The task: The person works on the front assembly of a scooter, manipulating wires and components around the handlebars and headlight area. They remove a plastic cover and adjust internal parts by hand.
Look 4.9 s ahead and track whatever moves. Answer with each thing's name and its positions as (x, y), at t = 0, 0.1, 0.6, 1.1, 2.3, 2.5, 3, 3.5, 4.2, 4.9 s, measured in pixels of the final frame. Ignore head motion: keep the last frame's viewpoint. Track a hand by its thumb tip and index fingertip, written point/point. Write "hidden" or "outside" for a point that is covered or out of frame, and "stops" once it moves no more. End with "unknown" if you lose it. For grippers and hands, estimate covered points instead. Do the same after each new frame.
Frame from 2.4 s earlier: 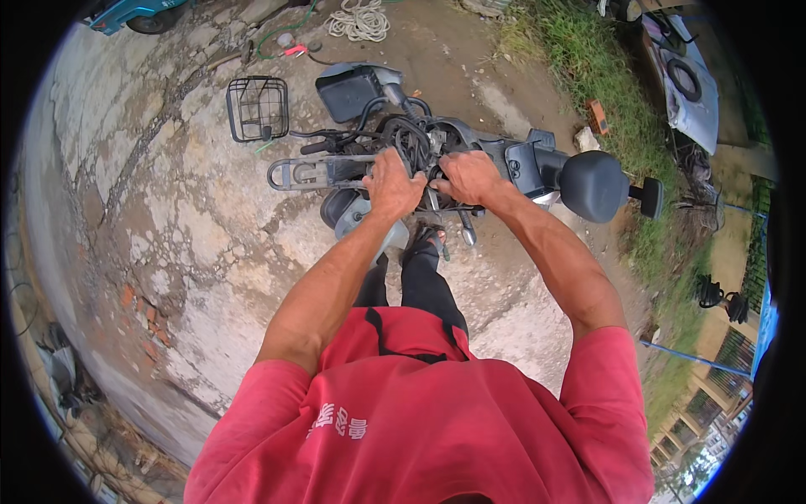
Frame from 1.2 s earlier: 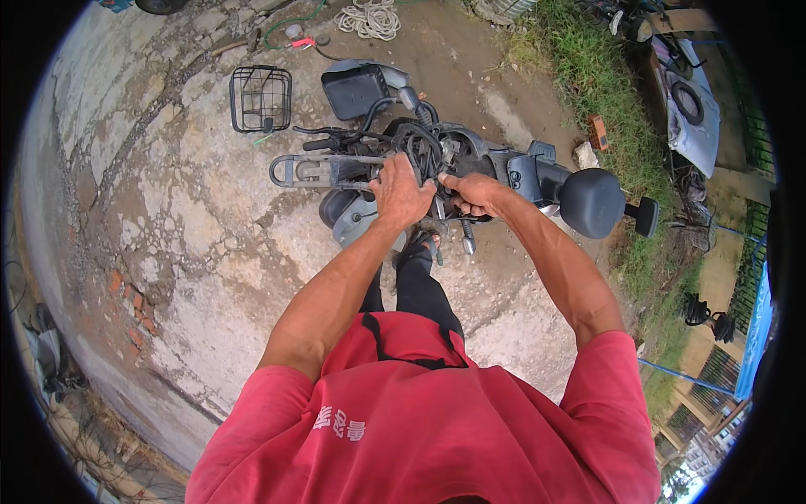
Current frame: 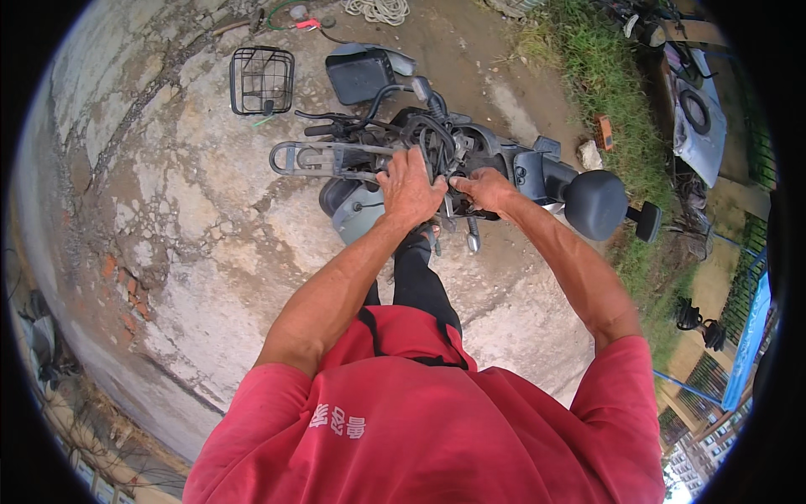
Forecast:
right hand: (452, 179)/(467, 197) (451, 185)/(472, 190) (456, 172)/(459, 199) (452, 186)/(470, 196) (456, 180)/(472, 184) (455, 174)/(466, 201) (455, 194)/(460, 177) (452, 175)/(465, 201) (457, 172)/(460, 200) (455, 179)/(471, 189)

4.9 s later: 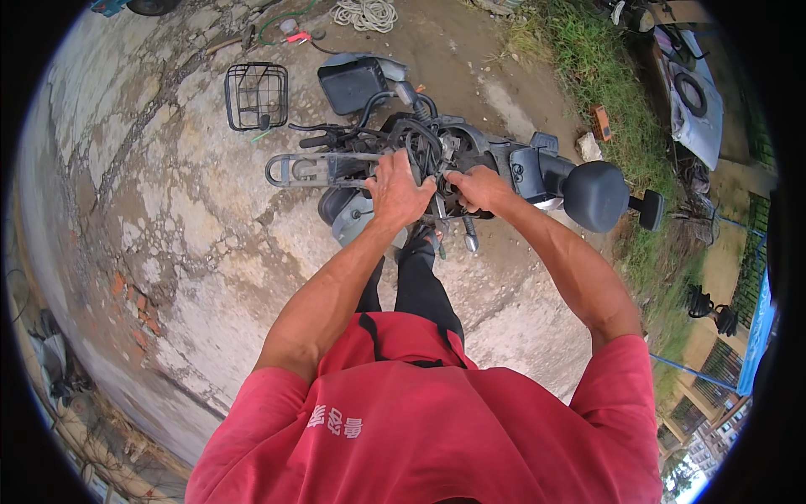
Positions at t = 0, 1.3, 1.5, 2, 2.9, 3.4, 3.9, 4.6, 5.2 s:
right hand: (446, 181)/(463, 190) (450, 191)/(463, 182) (453, 191)/(462, 178) (444, 183)/(455, 206) (451, 195)/(461, 180) (445, 178)/(457, 200) (453, 197)/(458, 178) (446, 182)/(456, 203) (449, 177)/(460, 191)

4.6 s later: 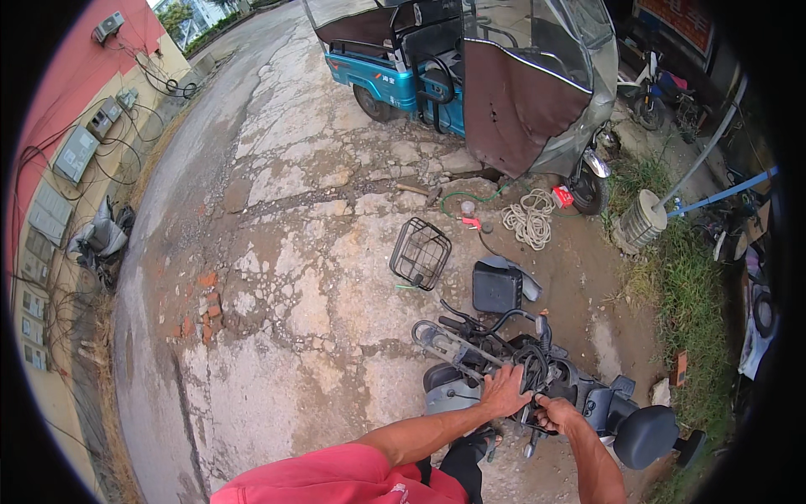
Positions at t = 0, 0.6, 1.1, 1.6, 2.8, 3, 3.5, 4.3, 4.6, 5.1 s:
right hand: (537, 397)/(536, 415) (541, 394)/(543, 407) (534, 408)/(550, 401) (540, 393)/(538, 413) (537, 407)/(549, 401) (539, 405)/(547, 405) (531, 403)/(546, 409) (534, 402)/(546, 407) (537, 406)/(551, 401) (535, 399)/(540, 413)

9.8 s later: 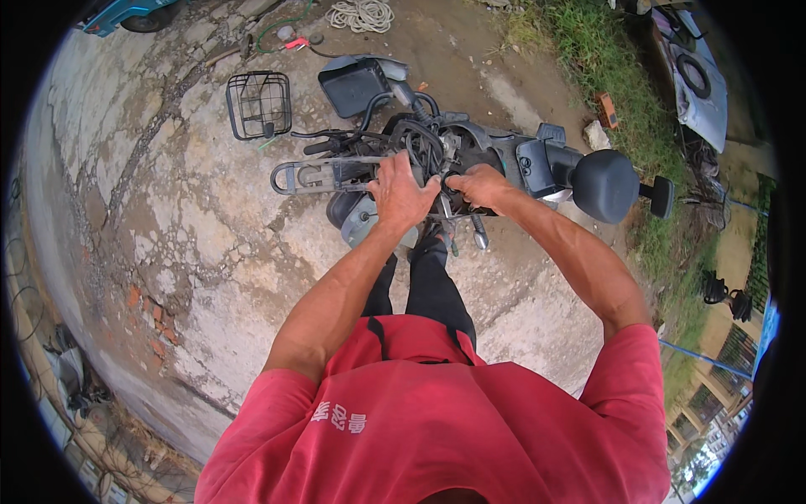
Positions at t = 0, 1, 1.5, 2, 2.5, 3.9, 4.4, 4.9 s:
black steering stem ring nut: (451, 183) (453, 182) (450, 181) (453, 181) (451, 177) (448, 163) (461, 177) (463, 175)
right hand: (449, 183)/(465, 196) (449, 179)/(468, 191) (455, 191)/(470, 179) (454, 192)/(469, 178) (449, 173)/(467, 202) (442, 162)/(462, 182) (456, 169)/(474, 198) (457, 170)/(472, 195)

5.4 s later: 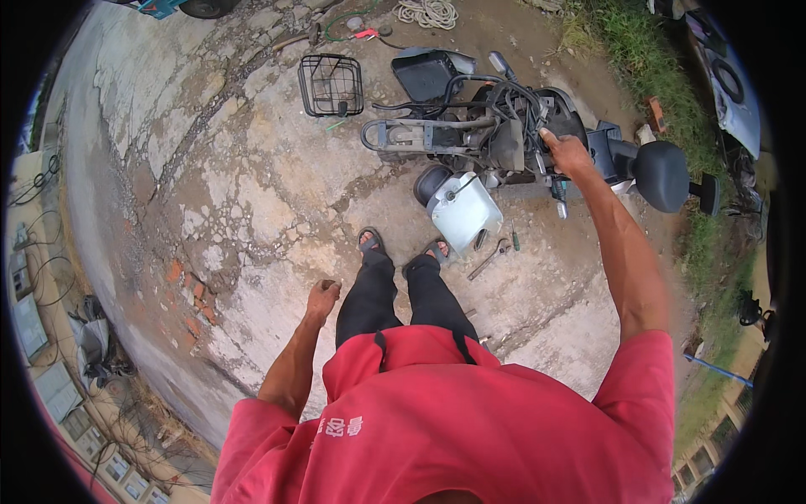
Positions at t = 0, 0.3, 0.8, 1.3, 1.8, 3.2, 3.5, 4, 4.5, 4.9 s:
black steering stem ring nut: (544, 135) (545, 137) (555, 148) (553, 152) (567, 168) (551, 159) (547, 156) stops
scooter front wheel with fender and fork: (432, 184) (432, 184) (432, 184) (432, 184) (428, 138) (437, 142) stops
left hand: (339, 283)/(337, 286) (327, 266)/(327, 269) (329, 199)/(333, 204) (368, 157)/(370, 161) (420, 162)/(414, 146) (424, 158)/(404, 160) (418, 158)/(404, 158) stops
right hand: (541, 129)/(553, 156) (540, 130)/(554, 154) (551, 140)/(556, 163) (547, 146)/(559, 172) (559, 159)/(567, 180) (544, 150)/(554, 177) (546, 144)/(554, 176) (540, 143)/(551, 168) (541, 145)/(555, 157) (538, 149)/(553, 162)

